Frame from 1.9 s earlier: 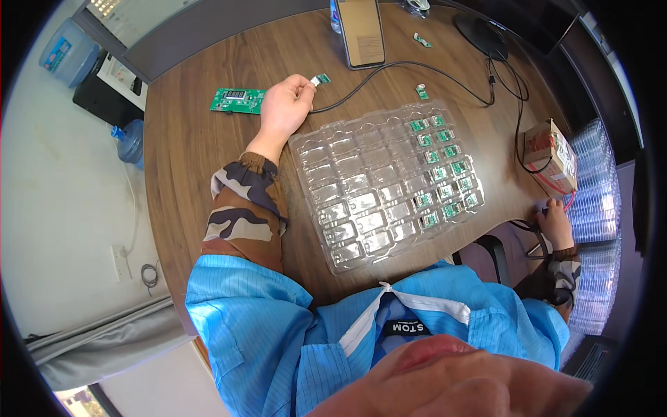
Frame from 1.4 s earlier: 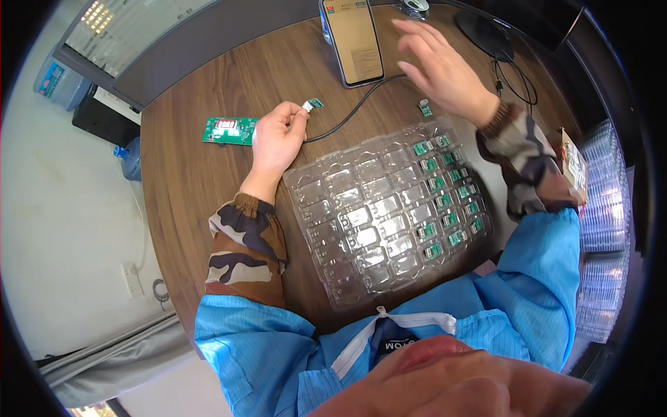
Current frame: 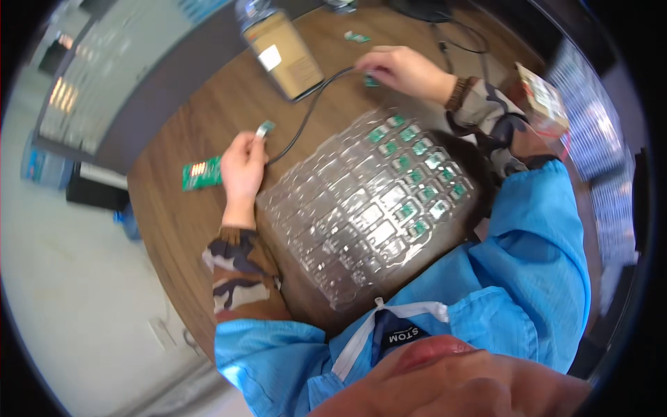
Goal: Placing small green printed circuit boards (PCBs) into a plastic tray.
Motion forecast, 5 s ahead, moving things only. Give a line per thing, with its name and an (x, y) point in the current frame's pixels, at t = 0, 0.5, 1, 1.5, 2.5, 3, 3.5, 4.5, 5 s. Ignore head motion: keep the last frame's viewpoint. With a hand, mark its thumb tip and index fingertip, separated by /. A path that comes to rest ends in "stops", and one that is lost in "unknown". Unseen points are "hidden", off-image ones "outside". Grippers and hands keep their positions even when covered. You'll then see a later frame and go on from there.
small green PCB with white socket: (372, 79) (444, 116) hidden hidden hidden hidden hidden hidden hidden
small green PCB with white socket: (267, 127) (227, 140) (209, 145) (209, 149) (217, 148) (238, 134) (257, 128) (262, 132) (262, 131)
white test connector plug: (261, 132) (224, 146) (207, 151) (206, 155) (214, 155) (233, 141) (250, 133) (256, 136) (256, 137)
left hand: (259, 141)/(261, 145) (223, 150)/(227, 153) (205, 154)/(210, 157) (203, 157)/(208, 161) (216, 154)/(220, 156) (233, 145)/(236, 149) (247, 144)/(250, 147) (252, 147)/(254, 149) (252, 147)/(255, 150)
right hand: (375, 72)/(365, 71) (447, 117)/(436, 108) (587, 110)/(586, 107) (576, 108)/(575, 105) (589, 97)/(588, 92) (447, 130)/(443, 125) (432, 105)/(428, 103) (434, 110)/(431, 108) (434, 111)/(431, 110)

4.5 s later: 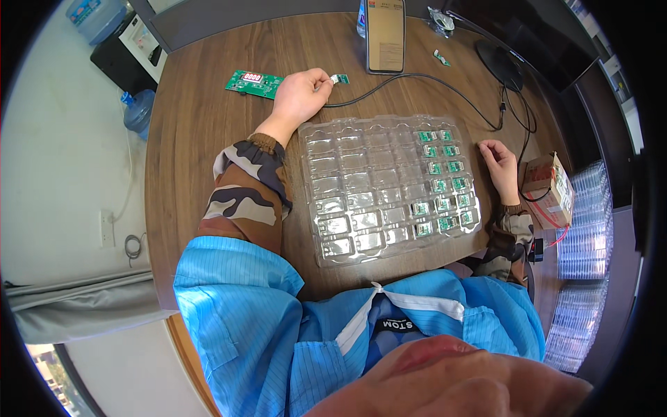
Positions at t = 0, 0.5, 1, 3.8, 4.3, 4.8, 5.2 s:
right hand: (483, 148)/(480, 146) (482, 149)/(479, 147) (482, 149)/(479, 147) (539, 247)/(540, 239) stops

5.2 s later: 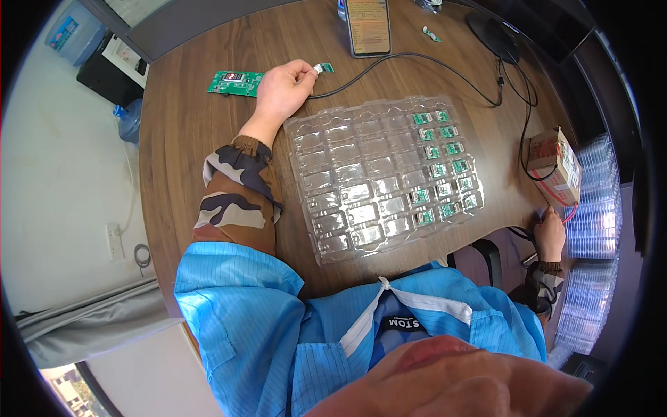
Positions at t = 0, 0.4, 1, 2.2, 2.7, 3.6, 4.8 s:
small green PCB with white socket: (326, 68) (327, 66) (329, 66) (437, 87) stops
small green PCB with white socket: (420, 196) (420, 196) (420, 196) (409, 197) (355, 66) (317, 60) (310, 57)
left hand: (310, 75)/(310, 81) (312, 74)/(312, 80) (314, 74)/(314, 80) (301, 82)/(303, 89) (309, 79)/(311, 85) (306, 78)/(308, 83) (292, 66)/(295, 68)
right hand: (546, 224)/(547, 217) (546, 224)/(548, 218) (336, 66)/(333, 55) (412, 203)/(409, 192) (353, 75)/(344, 71) (324, 70)/(317, 65) (540, 230)/(545, 217)

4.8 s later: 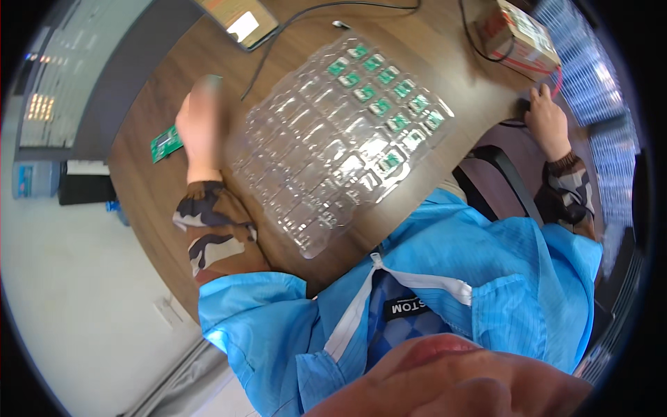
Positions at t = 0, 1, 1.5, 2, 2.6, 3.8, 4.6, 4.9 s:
small green PCB with white socket: (341, 25) (341, 25) (341, 25) (341, 25) (341, 25) hidden hidden (592, 47)
small green PCB with white socket: (214, 80) (225, 78) (227, 79) (227, 81) (233, 82) (219, 92) (203, 104) (202, 106)
white test connector plug: hidden (220, 85) (222, 85) (221, 87) (227, 88) (215, 98) (199, 112) (197, 114)
left hand: (208, 96)/(213, 95) (219, 96)/(224, 98) (220, 95)/(226, 98) (221, 97)/(227, 100) (224, 98)/(229, 102) (214, 102)/(218, 106) (198, 112)/(202, 116) (195, 116)/(200, 120)
right hand: (538, 113)/(536, 97) (542, 113)/(538, 103) (543, 111)/(539, 101) (539, 111)/(538, 100) outside (341, 22)/(343, 23) unknown

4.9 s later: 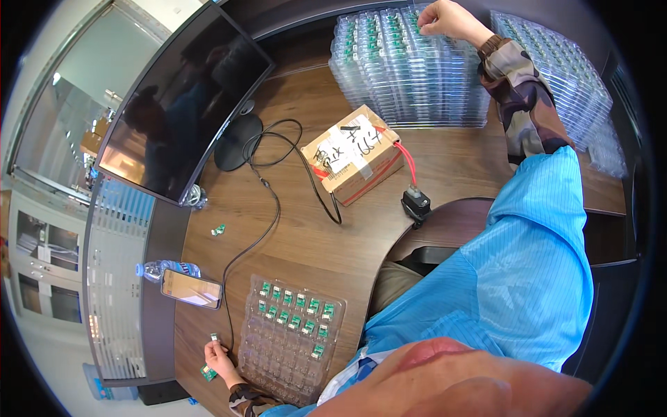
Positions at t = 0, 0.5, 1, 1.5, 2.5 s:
small green PCB with white socket: (214, 337) (214, 336) (216, 332) (219, 324) (220, 319)
white test connector plug: (215, 341) (215, 340) (217, 336) (219, 329) (220, 324)
left hand: (214, 343)/(219, 344) (214, 342)/(219, 343) (216, 338)/(220, 338) (220, 332)/(224, 332) (222, 330)/(227, 329)
right hand: (422, 32)/(424, 28) (427, 29)/(426, 27) (429, 24)/(424, 19) (364, 54)/(353, 51) (301, 234)/(300, 232)

